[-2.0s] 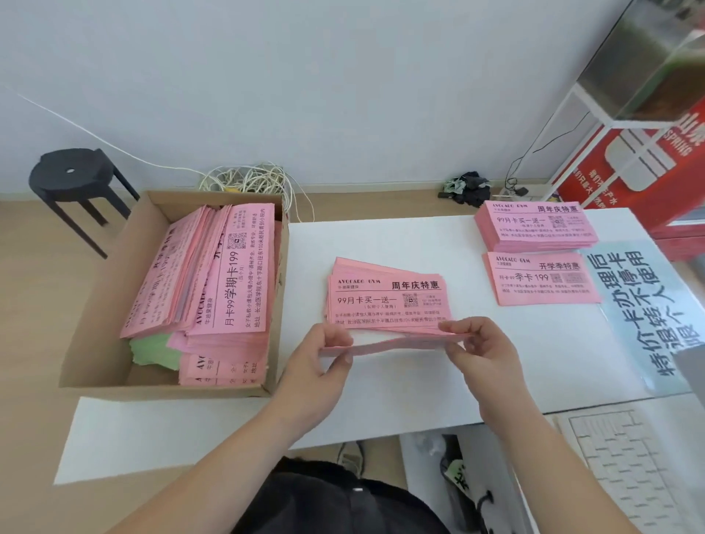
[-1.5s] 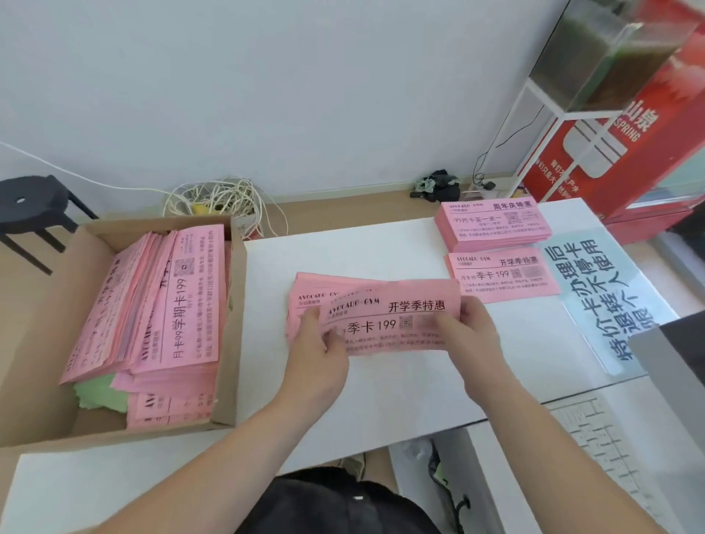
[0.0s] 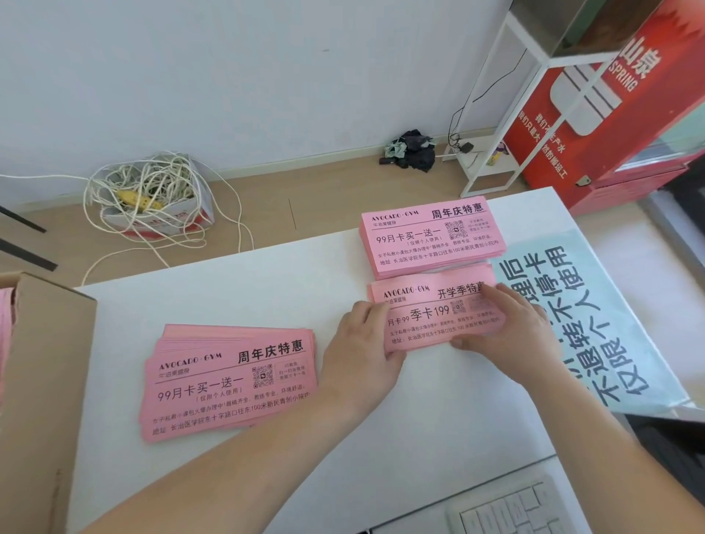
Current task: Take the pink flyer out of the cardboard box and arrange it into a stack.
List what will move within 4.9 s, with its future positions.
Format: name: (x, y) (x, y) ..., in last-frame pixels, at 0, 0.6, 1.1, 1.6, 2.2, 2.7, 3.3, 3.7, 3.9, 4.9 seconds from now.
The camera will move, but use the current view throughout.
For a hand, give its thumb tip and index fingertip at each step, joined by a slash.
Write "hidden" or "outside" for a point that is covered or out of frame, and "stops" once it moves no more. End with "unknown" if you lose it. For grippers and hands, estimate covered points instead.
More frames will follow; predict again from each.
left hand: (402, 346)/(389, 305) (401, 349)/(384, 305) (403, 358)/(388, 294) (402, 355)/(383, 302) (272, 410)/(273, 381) (119, 464)/(102, 423) (166, 445)/(182, 416) (107, 428)/(109, 399) (146, 420)/(160, 396) (176, 447)/(175, 405)
right hand: (454, 337)/(485, 281) (452, 337)/(473, 285) (447, 340)/(475, 280) (443, 338)/(470, 284) (292, 361)/(293, 344) (249, 400)/(241, 367) (193, 382)/(222, 403) (237, 391)/(236, 395) (208, 383)/(239, 407) (192, 400)/(218, 412)

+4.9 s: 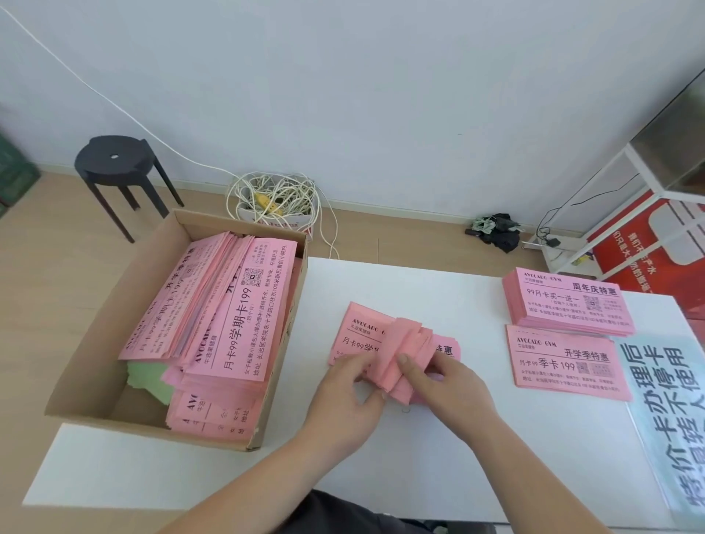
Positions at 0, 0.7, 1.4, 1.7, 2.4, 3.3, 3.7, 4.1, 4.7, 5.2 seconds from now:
bundle of pink anniversary flyers: (404, 358) (406, 360) (405, 360) (399, 359) (414, 362) (403, 359) (439, 388) (432, 394) stops
left hand: (378, 387)/(383, 356) (349, 361)/(356, 333) (338, 373)/(354, 343) (339, 361)/(363, 344) (339, 375)/(351, 351) (354, 349)/(368, 344) (406, 402)/(416, 399) (394, 393)/(414, 391) (391, 393)/(412, 412) (353, 384)/(369, 392)
right hand: (405, 355)/(411, 373) (401, 352)/(421, 380) (395, 354)/(417, 375) (373, 373)/(404, 347) (403, 361)/(414, 376) (388, 378)/(418, 346) (401, 388)/(413, 390) (405, 385)/(394, 396) (397, 386)/(408, 398) (440, 386)/(437, 400)

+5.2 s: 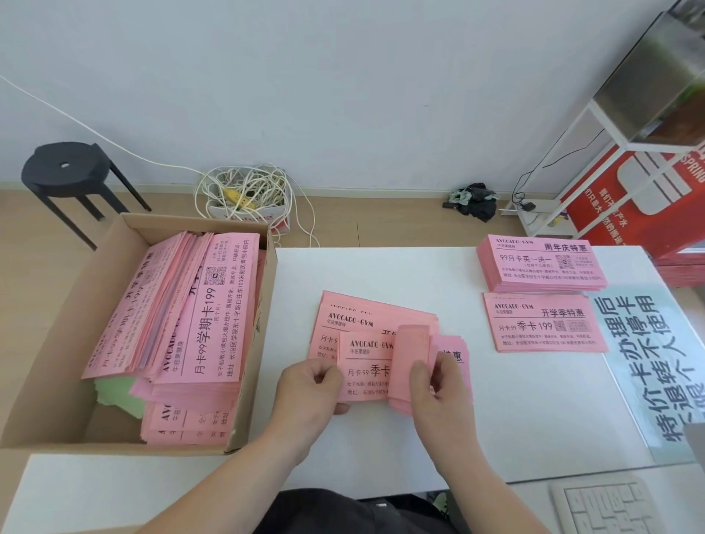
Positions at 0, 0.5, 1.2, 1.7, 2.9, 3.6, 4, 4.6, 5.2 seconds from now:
bundle of pink anniversary flyers: (412, 367) (408, 366) (404, 365) (405, 363) (408, 380) (404, 381) (414, 364) (415, 365) (422, 347)
left hand: (333, 372)/(350, 378) (372, 371)/(368, 378) (356, 373)/(345, 363) (400, 385)/(366, 343) (345, 386)/(348, 365) (342, 373)/(354, 348) (360, 365)/(357, 319) (366, 364)/(368, 344) (355, 337)/(358, 329)
right hand: (419, 363)/(418, 377) (403, 360)/(404, 377) (402, 357)/(401, 374) (389, 351)/(384, 368) (465, 389)/(466, 374) (460, 391)/(452, 374) (469, 381)/(460, 362) (463, 375)/(454, 356) (467, 344)/(467, 333)

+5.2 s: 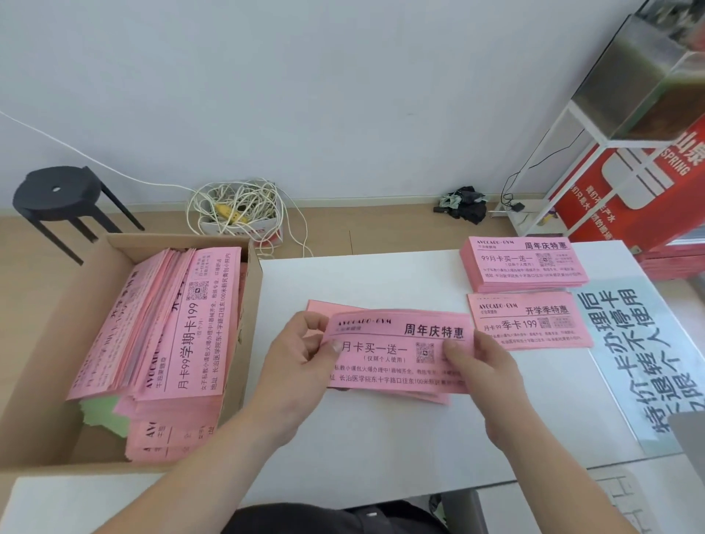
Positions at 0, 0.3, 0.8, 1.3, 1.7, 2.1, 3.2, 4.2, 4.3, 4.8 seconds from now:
bundle of pink anniversary flyers: (397, 350) (428, 315) (470, 296) (536, 245) (527, 251) (526, 254) stops
bundle of pink quarterly-pass flyers: (347, 312) (347, 312) (347, 312) (347, 312) (347, 312) (347, 312) (382, 349) (390, 351) (387, 353) (367, 353)
left hand: (335, 343)/(337, 336) (368, 305)/(366, 294) (411, 269)/(415, 267) (486, 237)/(487, 233) (505, 275)/(480, 255) (500, 278)/(488, 259) (339, 402)/(345, 386) (375, 389)/(381, 380) (376, 385)/(376, 374) (363, 387)/(343, 343)
right hand: (448, 345)/(448, 334) (494, 308)/(480, 308) (528, 297)/(515, 295) (590, 242)/(582, 221) (536, 267)/(560, 243) (537, 285)/(550, 245) (409, 375)/(387, 348) (378, 360)/(389, 368) (377, 360)/(387, 355) (355, 349)/(385, 355)

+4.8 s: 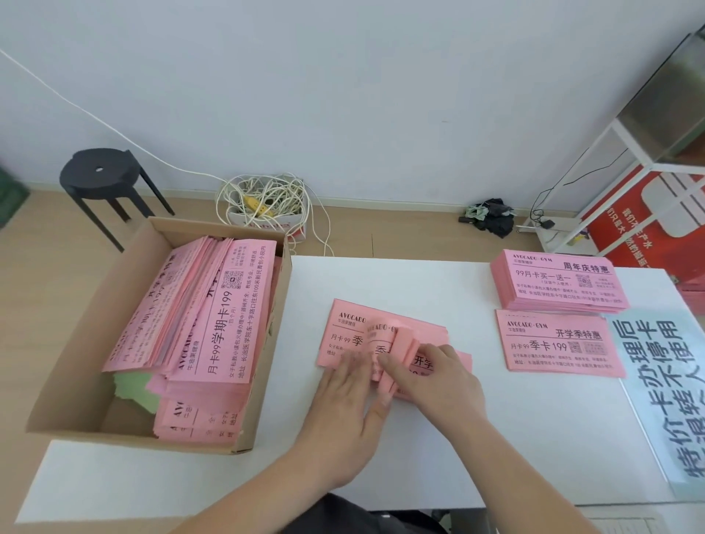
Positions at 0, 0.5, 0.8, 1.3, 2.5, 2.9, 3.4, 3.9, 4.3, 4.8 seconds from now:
bundle of pink quarterly-pass flyers: (401, 359) (406, 359) (409, 354) (392, 351) (432, 389) (430, 384) (436, 379) (435, 383) (455, 370) (540, 351)
left hand: (387, 392)/(368, 346) (356, 364)/(328, 329) (392, 387)/(383, 345) (362, 323)/(362, 327) (378, 389)/(383, 374) (383, 380)/(387, 363) (383, 381)/(390, 364) (388, 384)/(394, 363) (398, 355)/(403, 355) (493, 336)/(504, 340)
right hand: (383, 353)/(409, 362) (388, 354)/(410, 370) (395, 349)/(415, 359) (396, 348)/(396, 368) (495, 403)/(499, 393) (482, 403)/(488, 383) (493, 395)/(490, 382) (505, 374)/(491, 385) (515, 390)/(510, 370) (608, 358)/(590, 344)

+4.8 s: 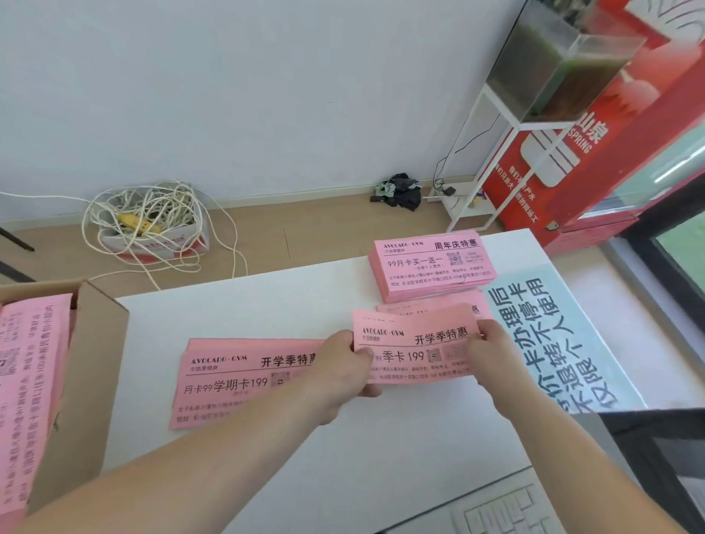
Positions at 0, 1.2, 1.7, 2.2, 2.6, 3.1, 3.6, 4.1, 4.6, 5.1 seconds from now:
bundle of pink quarterly-pass flyers: (418, 345) (440, 327) stops
bundle of pink semester-pass flyers: (251, 382) (251, 382) (255, 376) (255, 378) (252, 379) (254, 379) (256, 376) (250, 375) (260, 371) (255, 376)
left hand: (364, 344)/(376, 346) (375, 357)/(375, 334) (206, 421)/(200, 395) (158, 420)/(154, 391) (220, 461)/(230, 395) (171, 424)/(161, 390) (203, 443)/(215, 404) (206, 430)/(215, 402) (176, 410)/(175, 381) (156, 377)/(180, 373)
right hand: (476, 339)/(461, 327) (481, 318)/(502, 299) (264, 393)/(272, 364) (240, 384)/(265, 349) (223, 378)/(247, 388) (208, 392)/(251, 380) (211, 393)/(257, 372) (200, 392)/(254, 372) (228, 387)/(260, 370) (198, 399)/(253, 371)

